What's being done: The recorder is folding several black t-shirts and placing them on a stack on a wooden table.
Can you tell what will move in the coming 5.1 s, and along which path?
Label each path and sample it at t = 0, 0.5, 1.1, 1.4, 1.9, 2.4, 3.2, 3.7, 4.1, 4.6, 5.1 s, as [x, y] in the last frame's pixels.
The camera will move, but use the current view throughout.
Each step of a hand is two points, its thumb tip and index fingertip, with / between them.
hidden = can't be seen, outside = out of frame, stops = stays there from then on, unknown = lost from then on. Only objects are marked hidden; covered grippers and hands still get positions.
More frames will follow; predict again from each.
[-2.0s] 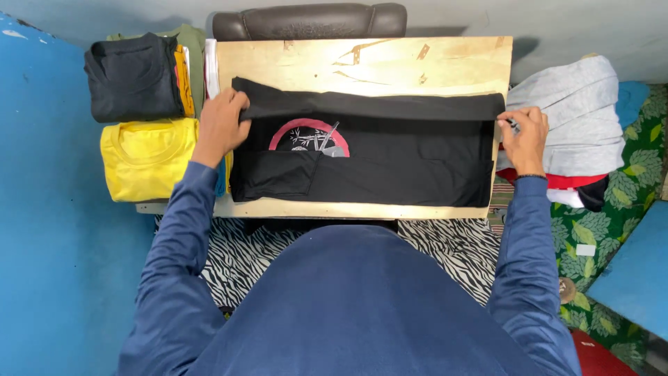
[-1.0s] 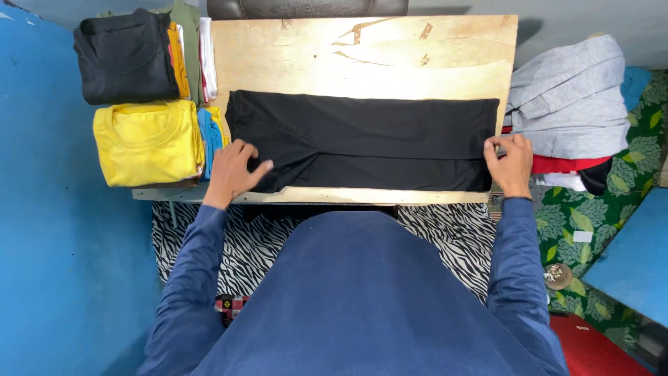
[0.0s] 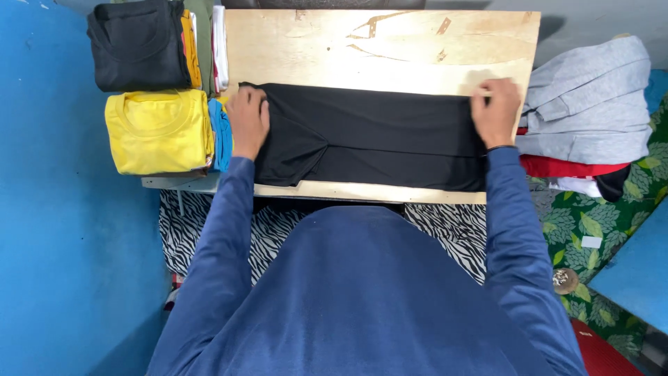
black printed t-shirt: [372, 138] [377, 138] [381, 141] [383, 143] [379, 136] [383, 130] [374, 135] [374, 135] [374, 135] [382, 137] [381, 139]
left hand: [268, 105]/[264, 98] [300, 179]/[294, 171] [293, 188]/[286, 169] [260, 192]/[263, 179] [246, 118]/[242, 117] [249, 98]/[245, 99] [271, 113]/[268, 101] [300, 130]/[285, 100] [303, 132]/[286, 98] [352, 130]/[342, 99] [392, 127]/[389, 106]
right hand: [474, 95]/[480, 92] [310, 181]/[293, 168] [300, 176]/[302, 169] [309, 182]/[309, 176] [304, 115]/[318, 121] [308, 95]/[319, 98] [286, 120]/[286, 99] [342, 133]/[352, 100] [440, 131]/[464, 105] [497, 137]/[521, 135] [487, 136]/[509, 130]

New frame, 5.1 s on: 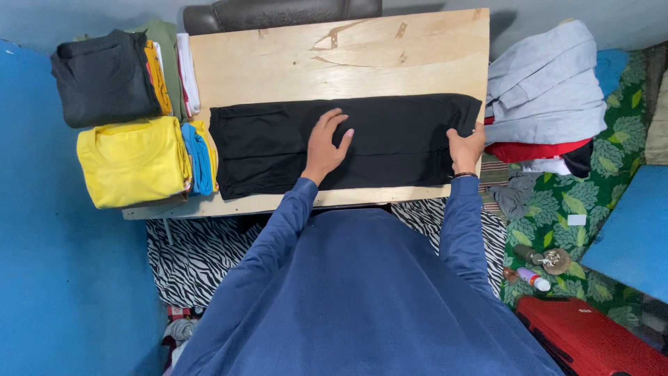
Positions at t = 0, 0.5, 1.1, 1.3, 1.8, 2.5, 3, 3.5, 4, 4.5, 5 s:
black printed t-shirt: [348, 144] [321, 142] [315, 140] [315, 140] [314, 140] [347, 139] [325, 145] [322, 142] [322, 142] [320, 144] [331, 141]
left hand: [351, 132]/[344, 112] [375, 109]/[375, 111] [367, 132]/[357, 111] [364, 133]/[356, 110] [362, 147]/[362, 130] [404, 158]/[402, 137] [371, 89]/[368, 93] [335, 105]/[328, 102] [329, 99]/[325, 96] [331, 143]/[327, 124] [359, 175]/[348, 133]
right hand: [450, 129]/[470, 120] [357, 162]/[376, 131] [367, 179]/[366, 154] [365, 179]/[363, 154] [409, 133]/[420, 127] [443, 129]/[448, 126] [345, 146]/[351, 126] [337, 179]/[335, 164] [329, 187]/[328, 170] [384, 133]/[396, 130] [391, 135]/[394, 125]

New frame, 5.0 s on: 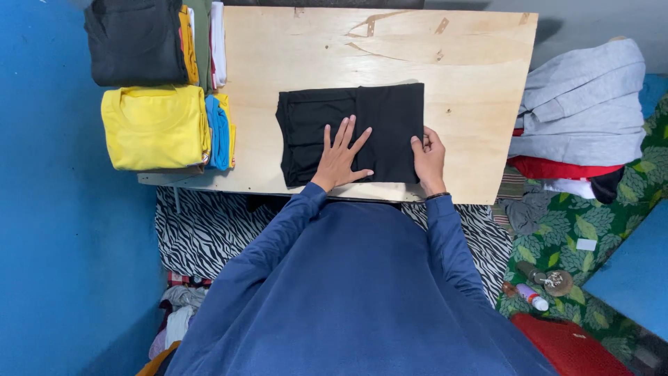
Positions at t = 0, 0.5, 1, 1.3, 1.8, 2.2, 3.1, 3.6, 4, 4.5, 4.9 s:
black printed t-shirt: [353, 135] [396, 132] [366, 125] [366, 131] [364, 135] [360, 138] [395, 94] [363, 140] [362, 143] [364, 139] [362, 131]
left hand: [374, 173]/[370, 130] [406, 99]/[407, 98] [354, 79]/[350, 89] [337, 97]/[332, 102] [324, 100]/[321, 109] [339, 153]/[333, 137] [317, 82]/[344, 85] [316, 112]/[312, 105] [326, 109]/[320, 108] [320, 97]/[316, 99] [325, 87]/[319, 86]
right hand: [413, 138]/[416, 128] [446, 118]/[455, 101] [342, 141]/[338, 125] [338, 174]/[334, 147] [339, 188]/[338, 169] [393, 126]/[405, 119] [384, 120]/[375, 101] [360, 171]/[357, 160] [400, 121]/[406, 125] [420, 107]/[420, 117] [412, 98]/[413, 105]

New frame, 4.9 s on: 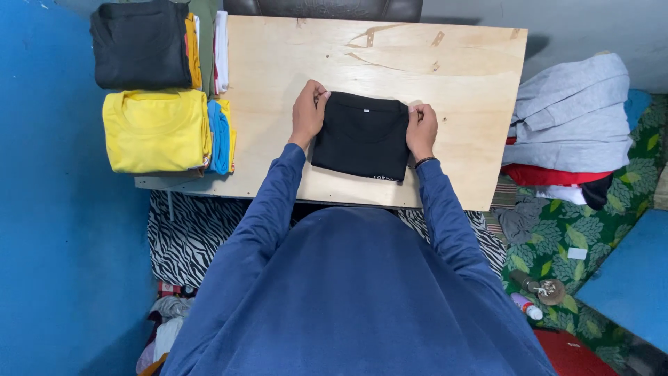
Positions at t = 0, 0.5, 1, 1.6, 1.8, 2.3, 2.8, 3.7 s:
black printed t-shirt: [362, 137] [365, 140] [370, 139] [370, 139] [370, 139] [366, 141] [316, 145] [131, 139]
left hand: [327, 93]/[322, 92] [323, 130]/[316, 136] [321, 142]/[313, 136] [362, 151]/[357, 120] [362, 149]/[356, 119] [339, 139]/[317, 125] [280, 140]/[271, 134] [87, 137]/[73, 128]
right hand: [411, 106]/[413, 112] [367, 124]/[367, 111] [328, 146]/[324, 120] [381, 152]/[398, 125] [381, 152]/[397, 124] [400, 145]/[415, 143] [349, 138]/[348, 131] [163, 123]/[175, 119]

